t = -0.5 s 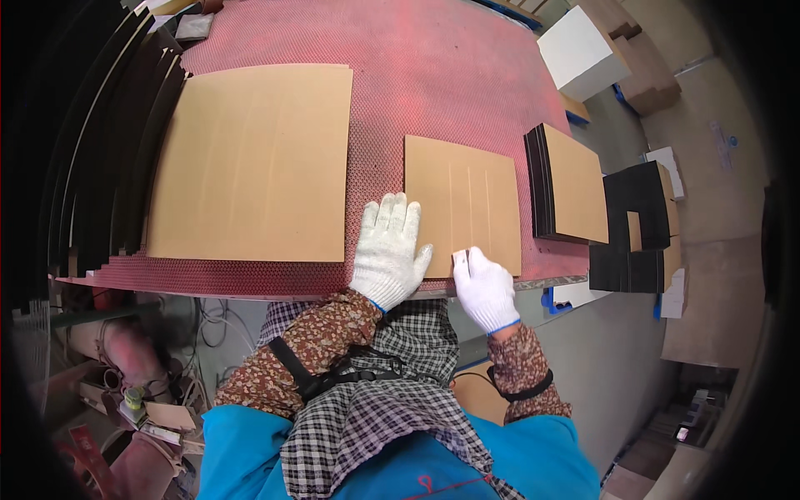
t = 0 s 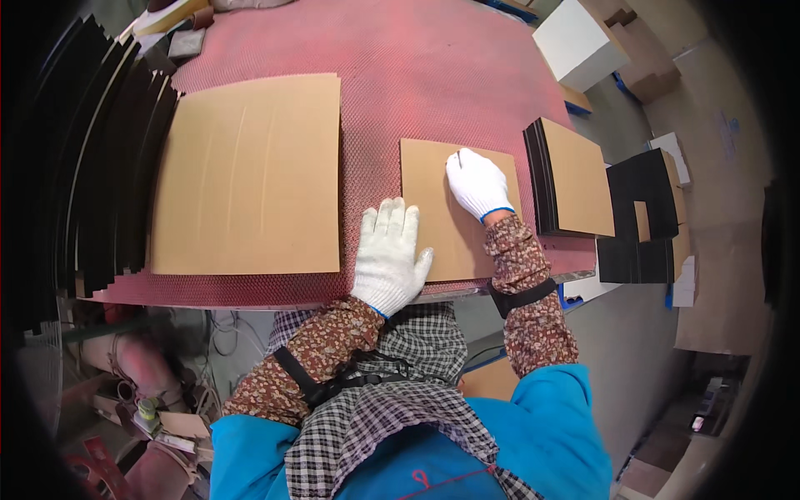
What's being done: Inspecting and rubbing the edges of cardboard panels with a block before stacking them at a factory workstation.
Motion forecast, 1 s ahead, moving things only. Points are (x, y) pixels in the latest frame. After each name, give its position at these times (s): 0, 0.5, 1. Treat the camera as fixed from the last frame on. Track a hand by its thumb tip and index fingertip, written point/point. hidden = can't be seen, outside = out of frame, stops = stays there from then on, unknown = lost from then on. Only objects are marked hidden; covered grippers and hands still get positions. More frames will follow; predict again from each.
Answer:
brown cardboard panel: (459, 210) (461, 213) (466, 237)
small white rubbing block: (455, 155) (499, 236) (504, 280)
left hand: (427, 252)/(412, 208) (418, 246)/(406, 210) (462, 261)/(444, 216)
right hand: (454, 158)/(462, 166) (506, 233)/(507, 238) (516, 274)/(502, 271)

